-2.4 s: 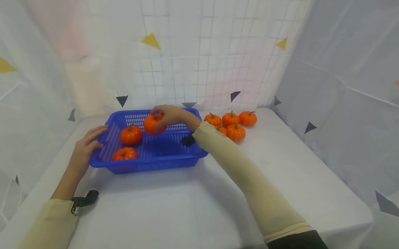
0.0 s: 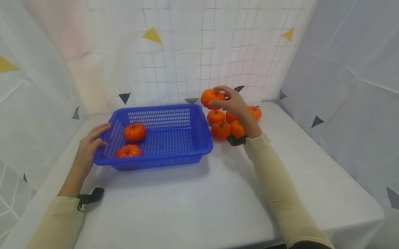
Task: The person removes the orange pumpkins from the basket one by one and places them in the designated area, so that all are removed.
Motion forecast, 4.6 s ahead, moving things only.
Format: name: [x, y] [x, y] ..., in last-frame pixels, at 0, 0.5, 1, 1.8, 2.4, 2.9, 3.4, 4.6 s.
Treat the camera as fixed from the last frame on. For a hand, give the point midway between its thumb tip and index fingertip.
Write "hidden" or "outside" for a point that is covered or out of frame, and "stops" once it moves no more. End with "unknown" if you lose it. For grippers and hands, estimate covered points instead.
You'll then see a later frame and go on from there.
small orange pumpkin: [213, 99] [230, 102] [246, 107] [258, 117] [258, 124] stops
right hand: [216, 96] [232, 99] [249, 104] [261, 114] [262, 121] [262, 120] [262, 112] [203, 89]

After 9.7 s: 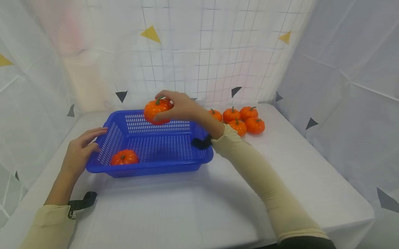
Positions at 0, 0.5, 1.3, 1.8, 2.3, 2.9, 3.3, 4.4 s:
small orange pumpkin: [158, 112] [178, 113] [206, 120] [221, 128] [227, 139] [223, 147] stops
right hand: [158, 110] [179, 110] [207, 117] [224, 124] [230, 137] [226, 145] [226, 146] [219, 124]

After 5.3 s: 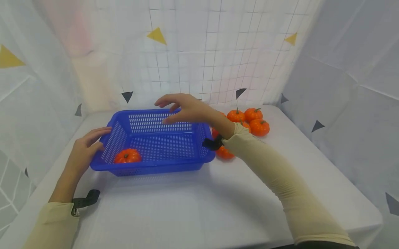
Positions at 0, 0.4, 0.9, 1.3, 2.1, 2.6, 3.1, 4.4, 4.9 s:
small orange pumpkin: [128, 158] [128, 158] [128, 158] [128, 158] [127, 158] [132, 149] [142, 136] [175, 119] [201, 118]
right hand: [163, 115] [145, 124] [134, 141] [131, 150] [127, 161] [130, 150] [141, 135] [173, 115] [200, 114]

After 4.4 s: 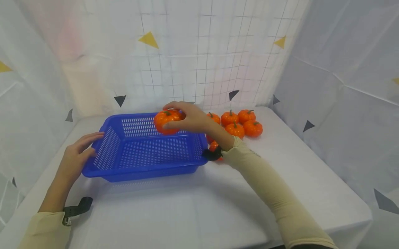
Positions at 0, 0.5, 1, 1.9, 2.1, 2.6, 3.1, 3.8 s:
small orange pumpkin: [168, 122] [194, 120] [219, 122] [240, 137] [241, 142] [242, 146] stops
right hand: [167, 118] [193, 116] [219, 119] [241, 134] [243, 138] [244, 143] stops

